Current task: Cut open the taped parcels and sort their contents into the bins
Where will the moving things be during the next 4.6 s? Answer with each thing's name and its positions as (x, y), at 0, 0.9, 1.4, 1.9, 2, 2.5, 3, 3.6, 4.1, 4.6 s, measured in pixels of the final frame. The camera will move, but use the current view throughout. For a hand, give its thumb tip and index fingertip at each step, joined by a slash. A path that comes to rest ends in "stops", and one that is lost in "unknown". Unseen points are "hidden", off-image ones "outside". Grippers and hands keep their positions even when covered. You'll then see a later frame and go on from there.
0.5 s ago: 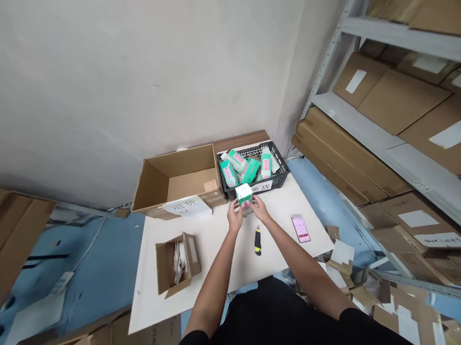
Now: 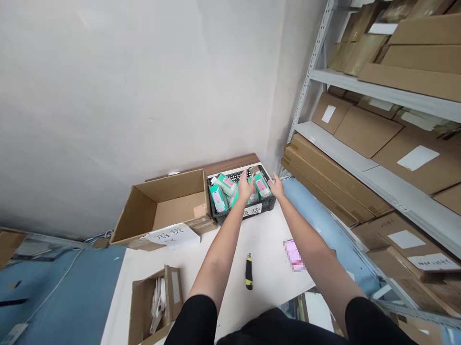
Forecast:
small open carton with white packing: (156, 305) (154, 311) (203, 282) outside outside hidden hidden hidden hidden hidden
left hand: (253, 178)/(248, 169) (164, 337)/(164, 318) (197, 318)/(203, 315) outside outside (333, 336)/(345, 324) outside outside outside unknown
right hand: (268, 180)/(270, 173) (161, 318)/(156, 302) (217, 313)/(214, 312) outside outside (358, 336)/(359, 315) outside outside outside outside

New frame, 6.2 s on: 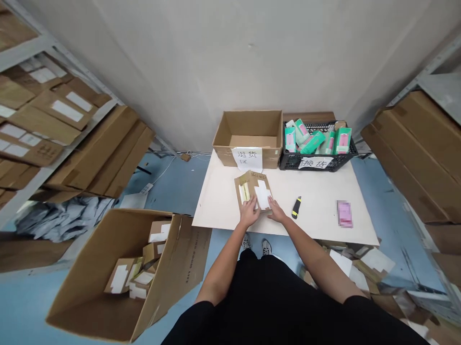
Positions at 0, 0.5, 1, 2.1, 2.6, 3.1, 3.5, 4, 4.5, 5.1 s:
taped cardboard parcel with white label: (254, 194) (264, 189) (266, 189) (268, 193) (274, 190) (273, 190) (274, 190) (275, 193) (279, 193) (272, 195)
black and yellow utility knife: (296, 207) (297, 203) (291, 182) (277, 212) (299, 186) (300, 200) (303, 205) (298, 188) (299, 183) (296, 181)
left hand: (258, 208)/(256, 195) (261, 201)/(259, 180) (259, 200)/(263, 182) (257, 197)/(264, 185) (273, 204)/(266, 191) (275, 203)/(268, 189) (272, 200)/(268, 188) (269, 193)/(269, 185) (268, 204)/(277, 191) (286, 211)/(274, 195)
right hand: (267, 217)/(265, 197) (290, 208)/(295, 199) (287, 185)/(293, 178) (278, 221)/(275, 214) (288, 191)/(303, 183) (299, 197)/(296, 193) (301, 203)/(298, 201) (286, 191)/(299, 185) (287, 187)/(299, 181) (294, 182)/(295, 178)

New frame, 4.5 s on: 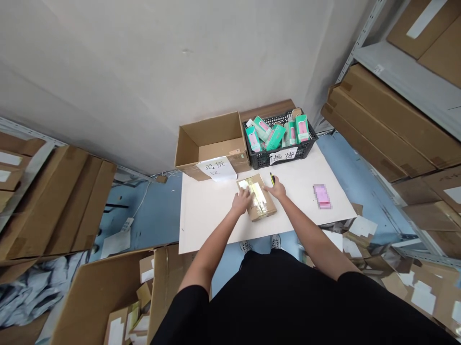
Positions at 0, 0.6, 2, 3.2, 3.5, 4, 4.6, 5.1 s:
taped cardboard parcel with white label: (256, 196) (251, 200) (243, 195) (187, 215) (188, 216) (238, 202) (244, 201) (246, 199)
black and yellow utility knife: (273, 180) (270, 179) (259, 193) (194, 219) (199, 211) (239, 189) (244, 186) (254, 215)
left hand: (249, 210)/(255, 194) (268, 211)/(254, 198) (242, 211)/(238, 202) (185, 229)/(179, 206) (187, 229)/(183, 207) (239, 216)/(234, 192) (244, 215)/(238, 190) (243, 216)/(238, 190)
right hand: (262, 188)/(273, 178) (268, 181)/(269, 177) (253, 185)/(256, 189) (187, 210)/(189, 213) (193, 205)/(195, 208) (236, 189)/(238, 188) (241, 187)/(244, 184) (250, 220)/(252, 218)

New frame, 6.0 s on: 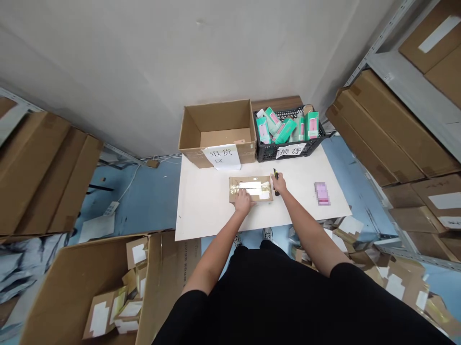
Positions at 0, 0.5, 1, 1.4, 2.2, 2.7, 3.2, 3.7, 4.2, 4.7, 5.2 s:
black and yellow utility knife: (276, 182) (278, 196) (277, 202) (269, 168) (279, 162) (284, 194) (287, 201) (296, 203) (298, 199) stops
left hand: (256, 202)/(250, 191) (256, 201)/(254, 187) (252, 188)/(249, 178) (248, 204)/(248, 192) (269, 200)/(258, 186) (268, 199)/(257, 186) (267, 199)/(256, 186) (269, 198)/(256, 186) (268, 199)/(256, 185) (253, 188)/(250, 177) (251, 194)/(237, 184)
right hand: (269, 176)/(274, 176) (271, 189)/(274, 193) (272, 194)/(275, 197) (262, 171)/(270, 169) (274, 164)/(277, 165) (276, 186)/(280, 191) (280, 194)/(283, 198) (288, 195)/(292, 200) (297, 192)/(297, 194) (280, 192)/(282, 189) (262, 185)/(270, 179)

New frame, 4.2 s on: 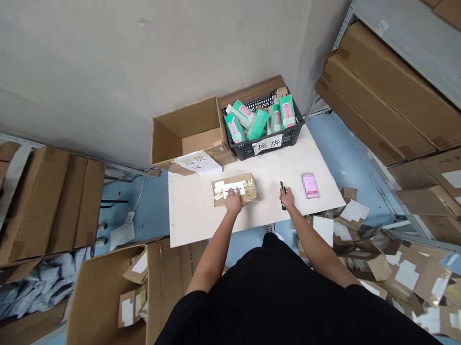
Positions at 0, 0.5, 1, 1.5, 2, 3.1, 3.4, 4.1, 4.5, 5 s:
taped cardboard parcel with white label: (235, 190) (235, 190) (235, 195) (233, 196) (231, 196) (227, 195) (229, 197) (230, 197) stops
left hand: (249, 201)/(236, 187) (232, 192)/(229, 180) (232, 198)/(217, 188) (233, 198)/(221, 187) (216, 197)/(221, 195) (212, 203)/(208, 193) (212, 203)/(210, 191) (224, 214)/(228, 207) (226, 222)/(227, 220) (224, 221)/(229, 222)
right hand: (281, 189)/(281, 191) (261, 191)/(266, 187) (242, 186)/(252, 178) (236, 194)/(250, 182) (228, 194)/(241, 176) (231, 208)/(240, 188) (239, 206)/(238, 195) (248, 205)/(250, 192) (239, 202)/(243, 193) (225, 212)/(237, 192)

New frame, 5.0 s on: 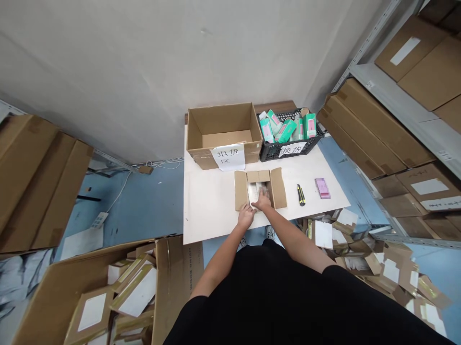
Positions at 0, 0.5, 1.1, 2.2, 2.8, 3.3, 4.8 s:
left hand: (253, 212)/(257, 214) (255, 213)/(259, 214) (254, 212)/(257, 213) (241, 179)/(248, 173) (243, 183)/(248, 174) (260, 204)/(258, 209) (250, 228)/(258, 222)
right hand: (250, 205)/(261, 188) (255, 205)/(261, 185) (253, 202)/(256, 189) (259, 196)/(258, 185) (256, 210)/(255, 193) (265, 198)/(261, 189) (255, 218)/(247, 197)

